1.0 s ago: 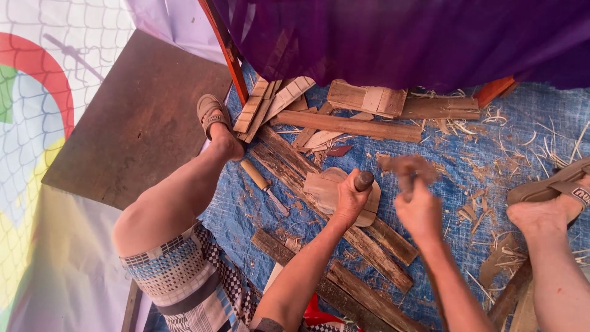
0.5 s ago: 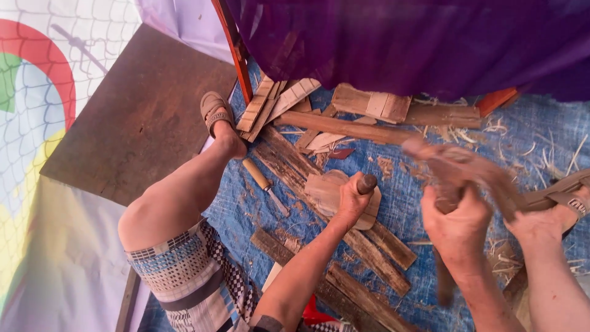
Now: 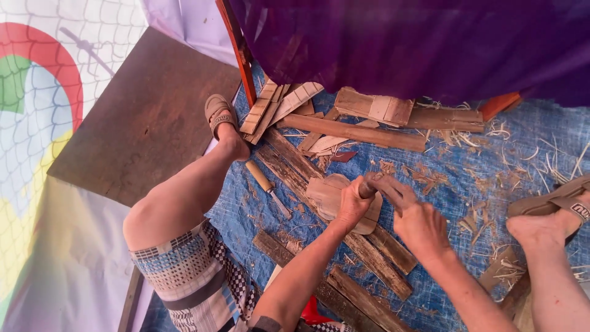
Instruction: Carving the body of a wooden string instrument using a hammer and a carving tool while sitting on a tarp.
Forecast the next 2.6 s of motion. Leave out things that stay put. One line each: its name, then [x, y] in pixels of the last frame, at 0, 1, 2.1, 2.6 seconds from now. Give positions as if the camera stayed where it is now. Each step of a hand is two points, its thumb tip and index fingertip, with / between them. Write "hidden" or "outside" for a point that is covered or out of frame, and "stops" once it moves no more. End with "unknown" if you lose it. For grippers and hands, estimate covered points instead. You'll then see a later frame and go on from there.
claw hammer with wooden handle: [402, 203] [382, 236] [381, 235] [441, 200]
dark-handled carving chisel: [366, 191] [303, 206] [343, 190] [367, 191]
left hand: [377, 194]/[368, 193] [302, 190]/[296, 197] [359, 183]/[352, 189] [374, 192]/[368, 192]
right hand: [407, 207]/[395, 187] [378, 241]/[379, 236] [376, 242]/[377, 238] [427, 190]/[430, 189]

